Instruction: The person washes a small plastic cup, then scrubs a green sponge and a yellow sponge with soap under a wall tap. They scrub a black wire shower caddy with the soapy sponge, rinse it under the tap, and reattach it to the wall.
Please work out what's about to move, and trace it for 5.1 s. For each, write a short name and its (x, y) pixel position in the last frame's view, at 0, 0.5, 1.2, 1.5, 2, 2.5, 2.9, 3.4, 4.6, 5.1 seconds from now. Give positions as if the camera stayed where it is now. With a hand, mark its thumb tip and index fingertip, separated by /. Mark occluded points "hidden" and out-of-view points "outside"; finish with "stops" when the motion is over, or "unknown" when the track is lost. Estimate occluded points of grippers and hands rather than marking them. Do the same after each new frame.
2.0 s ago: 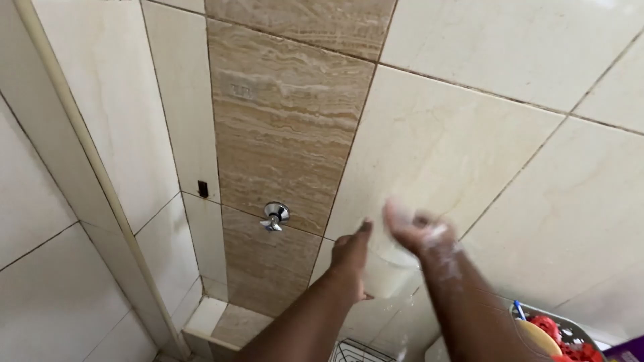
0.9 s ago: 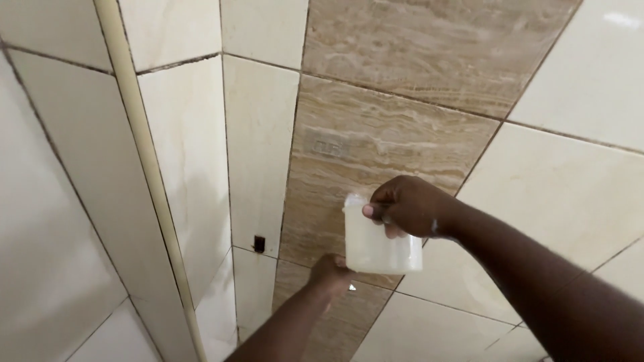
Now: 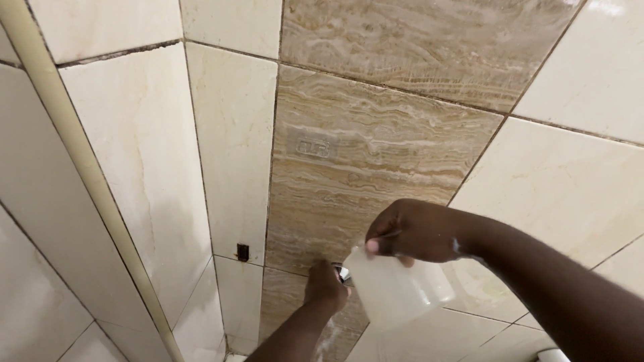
translucent plastic cup: (396, 285) (376, 282) (314, 216) (352, 242) (423, 287) (385, 287) (347, 282) (282, 358) outside outside
left hand: (348, 285)/(329, 269) (349, 259)/(343, 261) (267, 231)/(263, 229) (288, 223)/(292, 228) (348, 270)/(346, 276) (347, 250)/(353, 266) (337, 279)/(314, 274) outside outside outside
right hand: (362, 248)/(372, 258) (363, 252)/(367, 258) (248, 183)/(266, 176) (290, 214)/(306, 215) (359, 251)/(380, 251) (387, 289)/(385, 273) (402, 275)/(381, 266) (341, 360)/(318, 352) outside outside

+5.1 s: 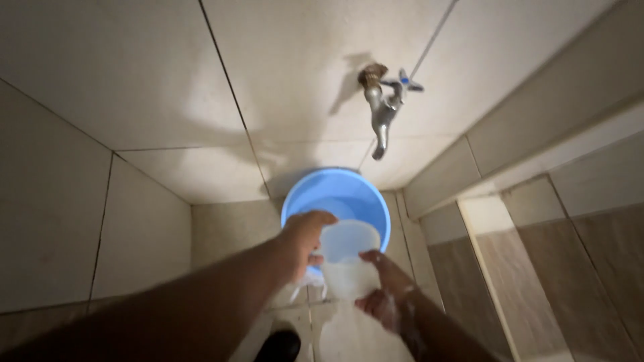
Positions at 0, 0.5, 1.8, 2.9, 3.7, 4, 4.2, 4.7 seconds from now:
translucent plastic cup: (349, 257) (337, 246) stops
left hand: (333, 215)/(329, 219) (360, 190)/(348, 197) unknown
right hand: (361, 253)/(354, 263) (376, 229)/(370, 233) unknown

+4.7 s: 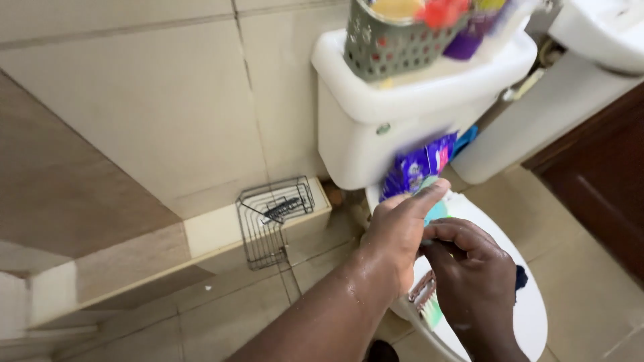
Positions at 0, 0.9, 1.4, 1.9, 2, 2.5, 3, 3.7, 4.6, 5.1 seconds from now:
green sponge: (436, 213) outside outside outside outside outside outside hidden hidden hidden
yellow soap bar: (396, 7) (396, 7) (396, 7) (379, 16) (377, 18) (370, 29) outside hidden hidden hidden
left hand: (434, 186)/(435, 198) outside outside outside outside outside outside outside unknown
right hand: (428, 241)/(426, 235) outside outside outside (387, 1)/outside (379, 10)/(380, 3) outside outside unknown

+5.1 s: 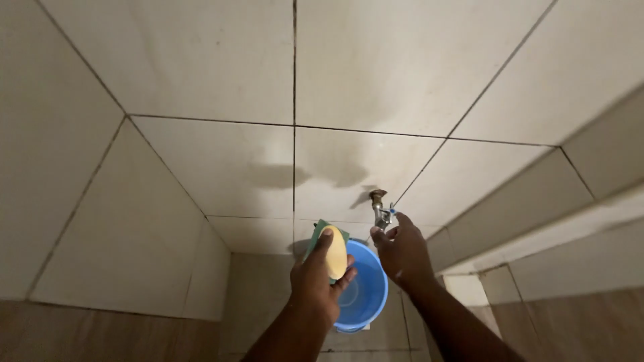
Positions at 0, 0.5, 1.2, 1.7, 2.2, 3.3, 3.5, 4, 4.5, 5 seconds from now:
green sponge: (318, 239) (328, 240) (334, 230) (347, 231) (351, 228) (347, 226) (348, 222) (353, 235) (350, 241) (346, 241)
yellow soap bar: (335, 252) (344, 248) (345, 241) (357, 242) (362, 239) (356, 234) (357, 232) (356, 224) (362, 219) (355, 219)
metal tap cross handle: (391, 212) (380, 206) (367, 200) (369, 187) (369, 189) (370, 179) (365, 185) (348, 168) stops
left hand: (327, 231)/(330, 239) (338, 230)/(338, 238) (340, 225)/(341, 233) (352, 228)/(354, 235) (357, 227)/(363, 231) (351, 221)/(358, 226) (352, 218)/(358, 224) (349, 228)/(356, 229) (342, 233)/(352, 232) (340, 225)/(352, 225)
right hand: (375, 228)/(397, 214) (371, 210)/(385, 197) (359, 198)/(356, 188) (358, 187)/(362, 178) (359, 195)/(355, 182) (366, 185)/(366, 183) (360, 185)/(369, 203) (349, 222)/(351, 221) (353, 215)/(362, 215) (330, 225)/(329, 225)

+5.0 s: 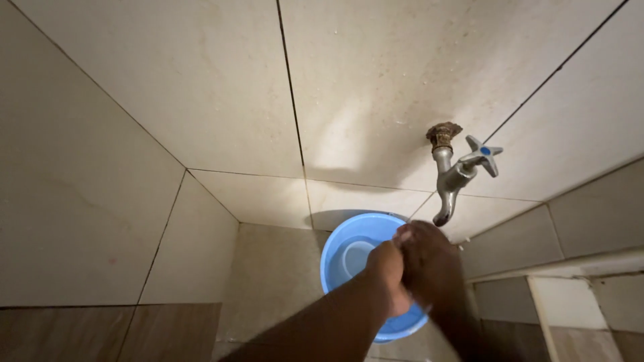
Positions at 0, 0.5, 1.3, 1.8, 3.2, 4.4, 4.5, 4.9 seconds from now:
green sponge: (417, 267) (409, 263) (409, 274) hidden (471, 274) outside outside outside
yellow soap bar: (449, 240) (432, 235) (434, 232) (421, 242) (512, 273) hidden hidden hidden
metal tap cross handle: (484, 153) (484, 153) (484, 153) (484, 153) (612, 205) (583, 273) stops
left hand: (408, 235)/(426, 241) (400, 240)/(417, 252) (405, 238)/(418, 243) (409, 237)/(426, 239) (460, 228)/(485, 237) outside outside outside
right hand: (406, 239)/(399, 235) (416, 228)/(420, 233) (420, 224)/(425, 229) (407, 234)/(405, 231) (599, 201)/(606, 236) outside outside unknown

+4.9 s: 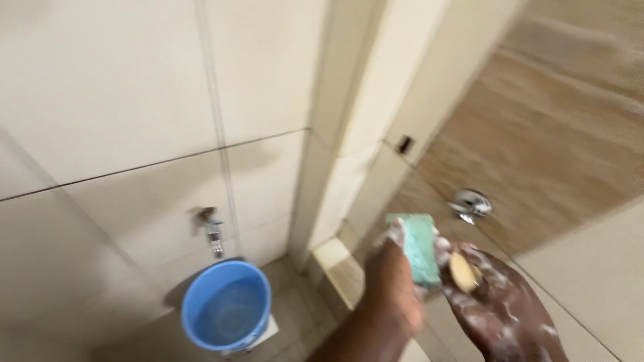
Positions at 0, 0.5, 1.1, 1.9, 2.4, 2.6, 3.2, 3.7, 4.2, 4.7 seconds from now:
green sponge: (419, 248) (593, 296) outside outside outside outside outside outside outside outside
yellow soap bar: (462, 271) outside outside outside outside outside outside stops
left hand: (400, 222)/(423, 226) (603, 269)/(606, 274) outside outside outside outside outside (585, 160)/(585, 172) (563, 180)/(546, 173) (625, 336)/(621, 340)
right hand: (473, 234)/(456, 232) outside outside outside outside outside outside outside outside outside

